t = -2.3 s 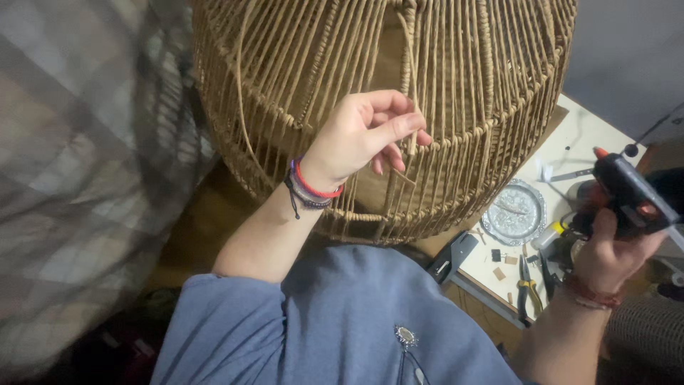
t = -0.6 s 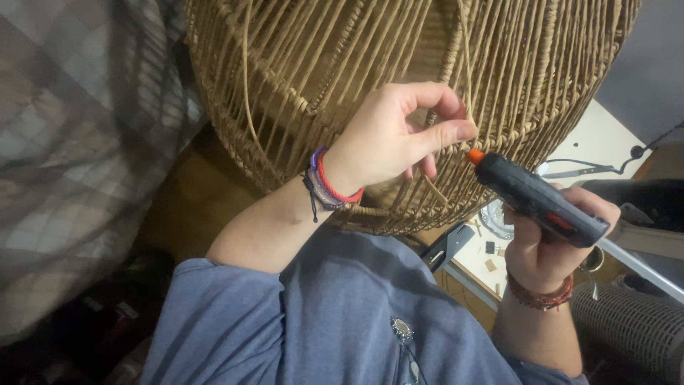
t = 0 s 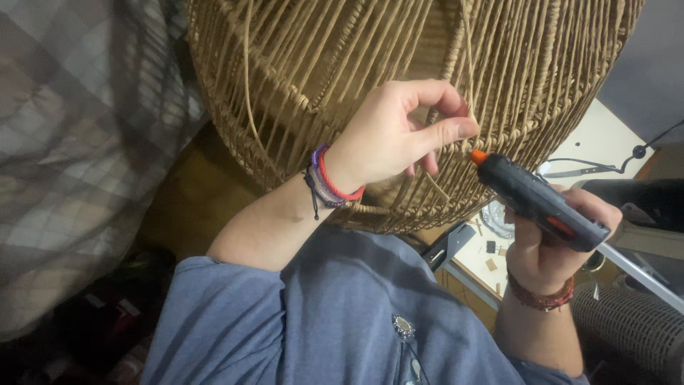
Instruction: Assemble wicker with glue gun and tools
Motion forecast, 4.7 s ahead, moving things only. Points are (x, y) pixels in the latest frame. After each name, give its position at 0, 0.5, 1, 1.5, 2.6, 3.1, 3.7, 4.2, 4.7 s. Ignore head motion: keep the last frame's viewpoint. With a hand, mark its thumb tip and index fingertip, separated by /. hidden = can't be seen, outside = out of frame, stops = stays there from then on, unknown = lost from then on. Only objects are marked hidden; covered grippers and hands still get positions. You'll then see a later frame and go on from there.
black hot glue gun with orange nozzle: (540, 201) (533, 200) (527, 209) (526, 198) (510, 214) (504, 214) (516, 214) hidden hidden
long tan wicker strand: (470, 66) (469, 68) (467, 69) (466, 67) (469, 69) (471, 71) (460, 67) (457, 56) (452, 47)
thin wooden stick: (437, 187) (437, 188) (435, 188) (434, 189) (437, 188) (439, 188) (432, 177) (418, 174) (420, 177)
left hand: (476, 129)/(465, 129) (475, 128)/(462, 131) (473, 128)/(462, 130) (473, 130)/(461, 133) (475, 129)/(461, 135) (477, 129)/(463, 136) (458, 120)/(447, 118) (444, 119)/(442, 124) (445, 131)/(440, 127)
right hand: (525, 211)/(566, 207) (520, 204)/(560, 208) (515, 213)/(556, 211) (515, 203)/(556, 202) (505, 227)/(550, 221) (505, 226)/(538, 222) (514, 239)/(535, 219) (515, 209)/(518, 197) (457, 91)/(451, 97)

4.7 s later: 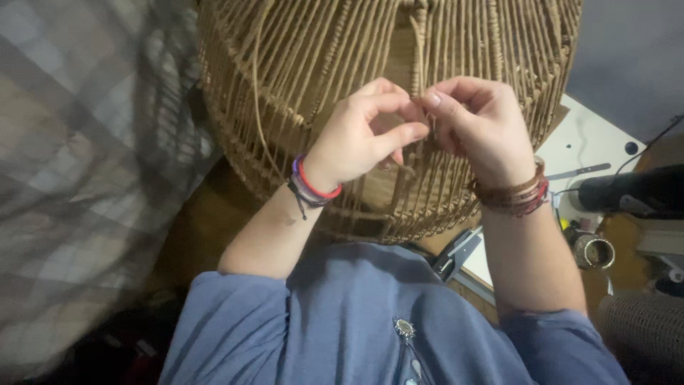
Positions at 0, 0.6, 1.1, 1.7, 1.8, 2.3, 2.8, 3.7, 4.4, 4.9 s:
long tan wicker strand: (419, 59) (429, 67) (430, 76) (420, 87) (420, 87) (421, 90) (420, 105) (416, 106) (417, 107) (414, 114)
left hand: (422, 127)/(417, 124) (389, 93)/(389, 79) (394, 146)/(389, 129) (400, 166)/(394, 146) (401, 167)/(395, 148) (406, 166)/(400, 154) (406, 165)/(400, 157) (405, 162)/(397, 161) (401, 161)/(393, 164) (407, 163)/(397, 160)
right hand: (430, 94)/(427, 101) (433, 120)/(429, 107) (427, 128)/(427, 113) (407, 124)/(422, 114) (406, 125)/(421, 115) (410, 129)/(418, 117) (407, 148)/(413, 146) (403, 144)/(411, 146) (401, 144)/(409, 146) (420, 164)/(422, 159)

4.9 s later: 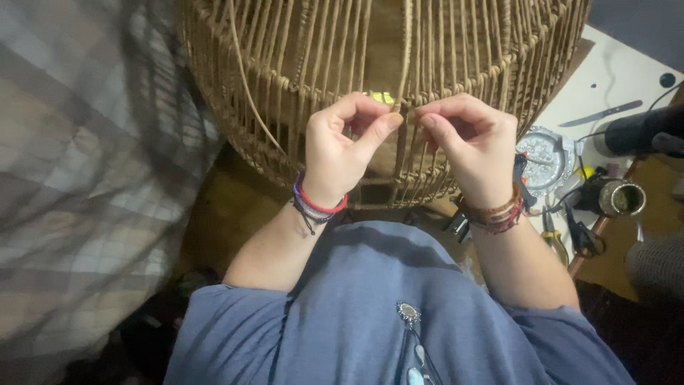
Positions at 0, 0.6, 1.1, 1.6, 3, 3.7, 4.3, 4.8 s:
yellow and black needle-nose pliers: (553, 237) (553, 237) (553, 237) (553, 237) (553, 237) (549, 244) (468, 165) (423, 137)
long tan wicker strand: (405, 59) (383, 49) (396, 52) (392, 59) hidden hidden (393, 63) (391, 55)
left hand: (402, 116)/(392, 115) (391, 112)/(380, 116) (398, 121)/(386, 121) (381, 124)/(373, 122) (587, 252)/(591, 246) (584, 220)/(586, 215) (360, 128)/(370, 108) (356, 113)/(352, 113)
right hand: (418, 116)/(420, 111) (453, 183)/(453, 168) (443, 144)/(441, 137) (373, 113)/(381, 108) (561, 254)/(571, 243) (560, 263)/(565, 268) (481, 192)/(471, 153) (446, 161)/(431, 112)

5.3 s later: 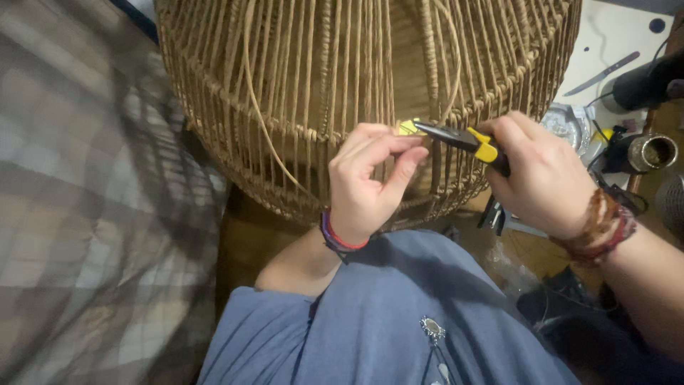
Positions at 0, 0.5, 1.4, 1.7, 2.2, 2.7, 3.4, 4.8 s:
yellow and black needle-nose pliers: (470, 142) (452, 143) (535, 225) (577, 224) (583, 200) (584, 210) stops
dark gray staple gun: (494, 214) (494, 214) (494, 214) (494, 214) (494, 194) (490, 198) (548, 218) (491, 179)
long tan wicker strand: (456, 73) (453, 71) hidden hidden hidden hidden hidden (421, 82)
left hand: (419, 148)/(418, 142) (417, 146)/(421, 153) (596, 212)/(607, 202) (531, 208)/(532, 198) (533, 215)/(524, 180) (521, 217)/(511, 178) (587, 208)/(586, 195) (390, 151)/(393, 152)
right hand: (499, 163)/(483, 129) (493, 160)/(478, 117) (557, 241)/(568, 229) (587, 236)/(609, 236) (595, 215)/(619, 200) (506, 224)/(505, 223) (576, 240)/(577, 220) (456, 180)/(461, 145)

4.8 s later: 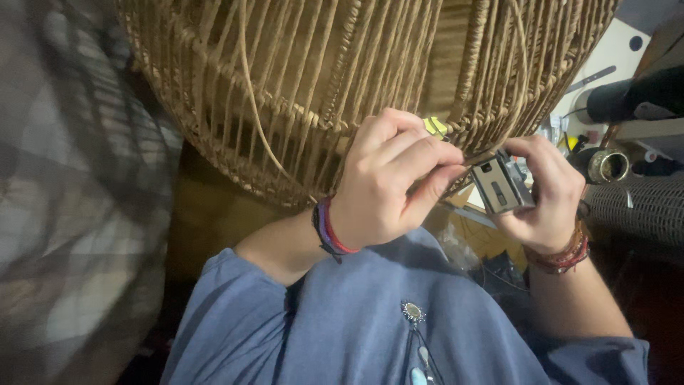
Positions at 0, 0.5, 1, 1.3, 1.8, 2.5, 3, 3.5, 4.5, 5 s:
yellow and black needle-nose pliers: (546, 209) (546, 209) (546, 209) (546, 209) (546, 209) (546, 209) (554, 217) (656, 260) (642, 266) (599, 253)
dark gray staple gun: (500, 184) (500, 185) (491, 186) (490, 181) (521, 239) (602, 235) (616, 226) (646, 230) (658, 243) (587, 231)
long tan wicker strand: (523, 91) (525, 89) (521, 89) (521, 93) (509, 112) stops
left hand: (458, 166)/(456, 164) (457, 163)/(455, 163) (455, 165)/(451, 165) (459, 165)/(450, 164) (500, 249)/(512, 235) (620, 243)/(647, 231) (631, 232)/(658, 219) (650, 233)/outside outside (595, 236)/(621, 226)
right hand: (493, 194)/(499, 154) (490, 181)/(502, 150) (483, 179)/(495, 161) (492, 193)/(496, 150) (503, 225)/(499, 191) (554, 235)/(567, 223) (581, 235)/(578, 234) outside outside (636, 281)/(630, 262)

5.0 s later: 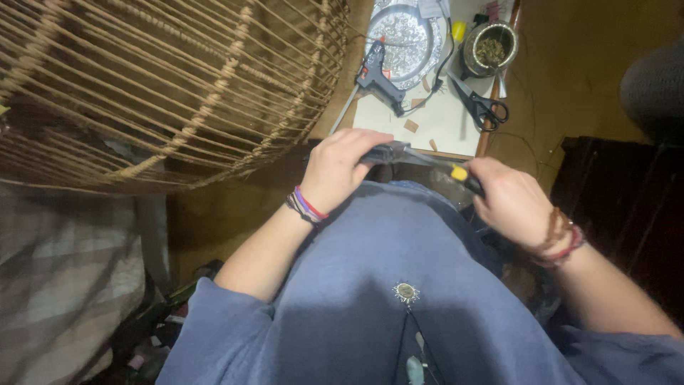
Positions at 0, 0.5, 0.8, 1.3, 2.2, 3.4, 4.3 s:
yellow and black needle-nose pliers: (454, 171) (460, 142) (447, 124) (443, 132) stops
dark gray staple gun: (379, 153) (373, 146) (377, 141) (380, 139) (266, 179) hidden hidden
black thread snips: hidden hidden hidden (457, 90) (254, 144) (1, 169) (7, 131)
left hand: (372, 159)/(389, 140) (377, 138)/(365, 126) (378, 127)/(363, 119) (382, 119)/(358, 127) outside outside outside
right hand: (477, 198)/(471, 177) (459, 158)/(480, 147) (447, 142)/(466, 133) (460, 108)/(464, 104) (264, 149)/(254, 135) (16, 163)/outside (26, 136)/outside

